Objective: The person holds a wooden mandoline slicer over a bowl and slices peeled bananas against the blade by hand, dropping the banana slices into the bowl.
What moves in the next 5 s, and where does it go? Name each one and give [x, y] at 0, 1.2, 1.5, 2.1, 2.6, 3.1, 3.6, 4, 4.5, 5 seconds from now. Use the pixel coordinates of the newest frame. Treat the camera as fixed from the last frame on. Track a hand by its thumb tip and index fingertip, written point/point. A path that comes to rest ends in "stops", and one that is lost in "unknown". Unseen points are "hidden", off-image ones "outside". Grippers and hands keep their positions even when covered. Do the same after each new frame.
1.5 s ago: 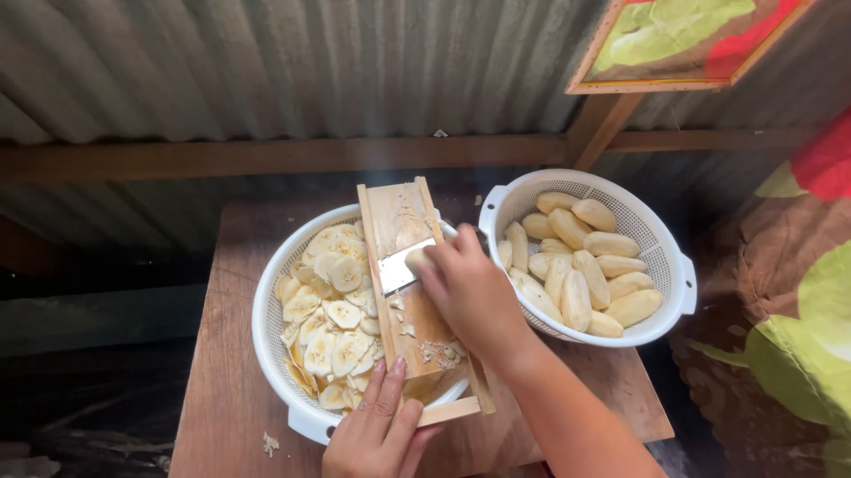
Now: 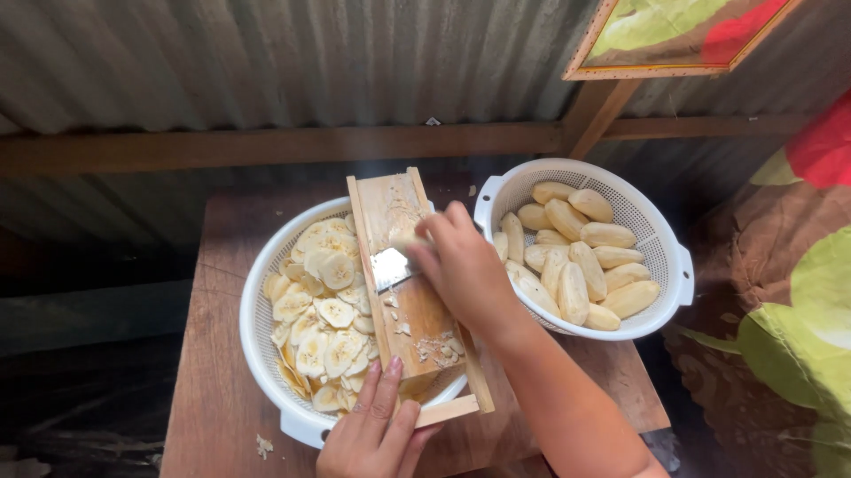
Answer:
peeled banana piece: [406, 238] [390, 235] [416, 310] [418, 306] [415, 326] [412, 299] [412, 282] [393, 228] [403, 236] [408, 266]
right hand: [410, 251]/[423, 240] [388, 238]/[401, 236] [423, 314]/[426, 297] [423, 316]/[428, 306] [418, 337]/[421, 323] [418, 313]/[422, 303] [418, 293]/[424, 286] [389, 229]/[399, 228] [403, 237]/[411, 237] [409, 268]/[422, 267]

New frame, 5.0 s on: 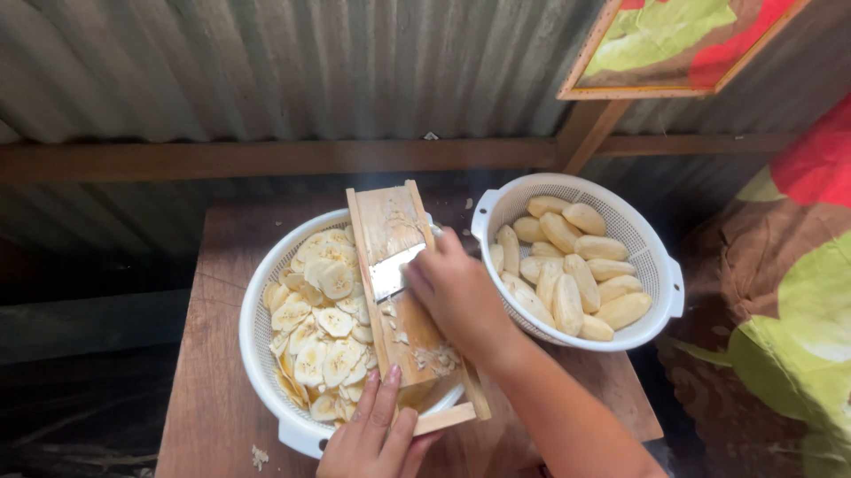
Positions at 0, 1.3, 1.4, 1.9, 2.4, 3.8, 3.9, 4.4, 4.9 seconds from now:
peeled banana piece: [407, 272] [403, 266] [406, 272] [415, 320] [402, 249] [417, 306] [419, 328] [411, 311] [410, 286]
right hand: [408, 274]/[421, 273] [409, 268]/[404, 258] [400, 268]/[399, 258] [422, 346]/[415, 308] [404, 258]/[401, 241] [424, 321]/[419, 297] [427, 338]/[421, 312] [421, 325]/[415, 301] [417, 302]/[415, 275]

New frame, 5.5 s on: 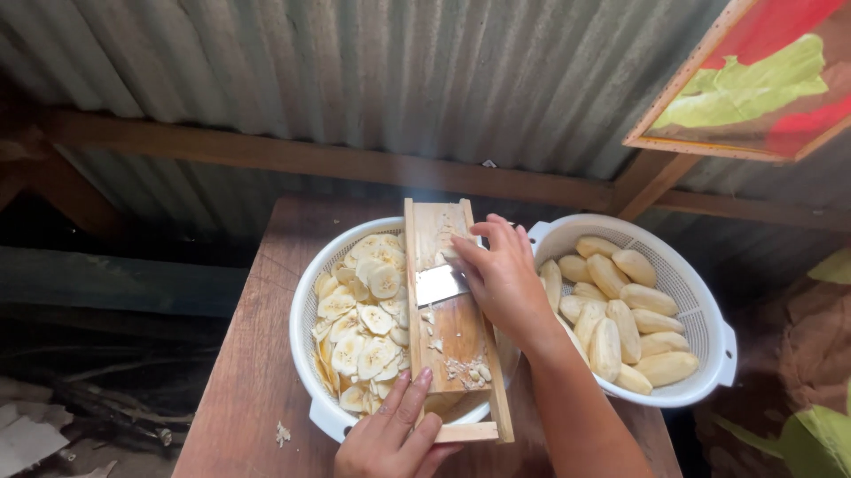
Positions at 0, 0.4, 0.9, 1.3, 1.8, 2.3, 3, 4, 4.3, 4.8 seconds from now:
peeled banana piece: [453, 254] [449, 312] [454, 305] [461, 272] [451, 298] [458, 263] [454, 257] [454, 257] [454, 257] [451, 275]
right hand: [459, 263]/[454, 243] [452, 332]/[452, 310] [460, 323]/[452, 300] [459, 279]/[455, 260] [456, 311]/[448, 290] [460, 277]/[457, 256] [471, 316]/[451, 292] [484, 426]/[467, 379] [513, 282]/[512, 273] [461, 293]/[446, 273]

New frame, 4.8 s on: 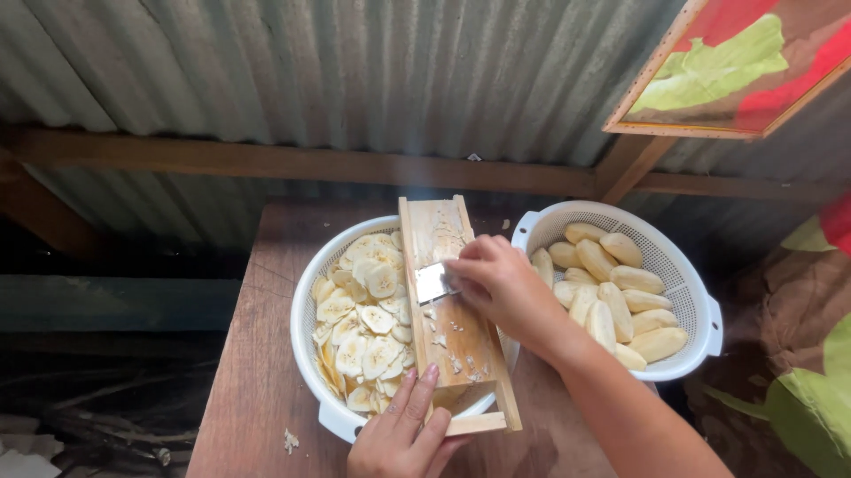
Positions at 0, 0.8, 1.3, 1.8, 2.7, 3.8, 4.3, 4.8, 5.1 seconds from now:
peeled banana piece: [451, 270] [447, 320] [456, 297] [453, 259] [459, 284] [466, 286] [463, 308] [461, 305] [455, 272]
right hand: [461, 287]/[446, 268] [464, 334]/[456, 316] [464, 314]/[456, 294] [455, 271]/[448, 253] [460, 301]/[453, 279] [470, 296]/[465, 278] [464, 321]/[474, 307] [466, 320]/[460, 297] [457, 283]/[456, 267]

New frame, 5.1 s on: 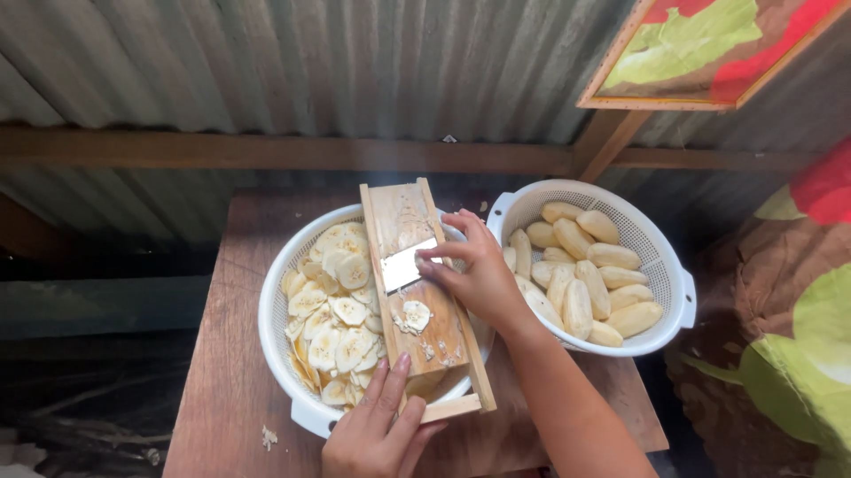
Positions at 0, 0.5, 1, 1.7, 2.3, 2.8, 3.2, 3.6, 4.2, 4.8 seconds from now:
wooden mandoline slicer: [420, 292] [421, 295] [423, 296] [424, 299] [425, 297] [427, 299] [431, 300] [431, 301] [397, 292] [331, 253]
peeled banana piece: [422, 260] [426, 288] [425, 267] [425, 266] [428, 262] hidden hidden hidden hidden hidden
left hand: [436, 431]/[414, 403] [438, 430]/[416, 402] [437, 433]/[416, 407] [437, 432]/[415, 405] [437, 432]/[415, 405] [441, 433]/[417, 407] [439, 434]/[418, 407] [439, 434]/[418, 405] [395, 425]/[369, 404] [273, 394]/[261, 359]
right hand: [425, 271]/[424, 254] [432, 300]/[428, 285] [426, 272]/[425, 262] [429, 273]/[428, 265] [433, 268]/[434, 263] [427, 197]/[423, 190] [432, 253]/[425, 251] [423, 349]/[433, 324] [467, 287]/[461, 276] [464, 247]/[453, 238]

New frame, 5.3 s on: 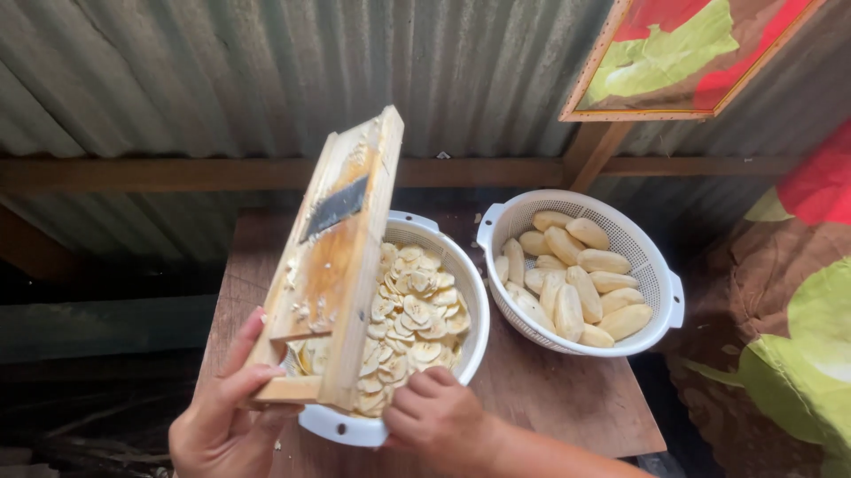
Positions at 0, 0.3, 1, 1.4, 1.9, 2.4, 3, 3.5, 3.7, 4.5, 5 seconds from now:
wooden mandoline slicer: [332, 259] [367, 286] [417, 308] [425, 306] [428, 305] [426, 309] stops
whole peeled banana: [569, 312] [569, 312] [569, 312] [562, 301] [482, 299] [422, 263] [403, 259] [402, 256] [405, 300] [418, 285] [414, 310]
left hand: [299, 404]/[279, 370] [331, 422]/[319, 389] [419, 435]/[392, 411] [430, 436]/[401, 407] [435, 436]/[408, 406] [439, 439]/[408, 413] [452, 448]/[415, 425] stops
right hand: [388, 442]/[395, 416] [465, 405]/[439, 380] [481, 436]/[479, 405] [549, 308]/[560, 276] [493, 304]/[492, 282] [431, 284]/[433, 256] [421, 278]/[423, 250] [419, 272]/[420, 246] [434, 331]/[436, 298] [434, 304]/[437, 282] [433, 346]/[439, 323]

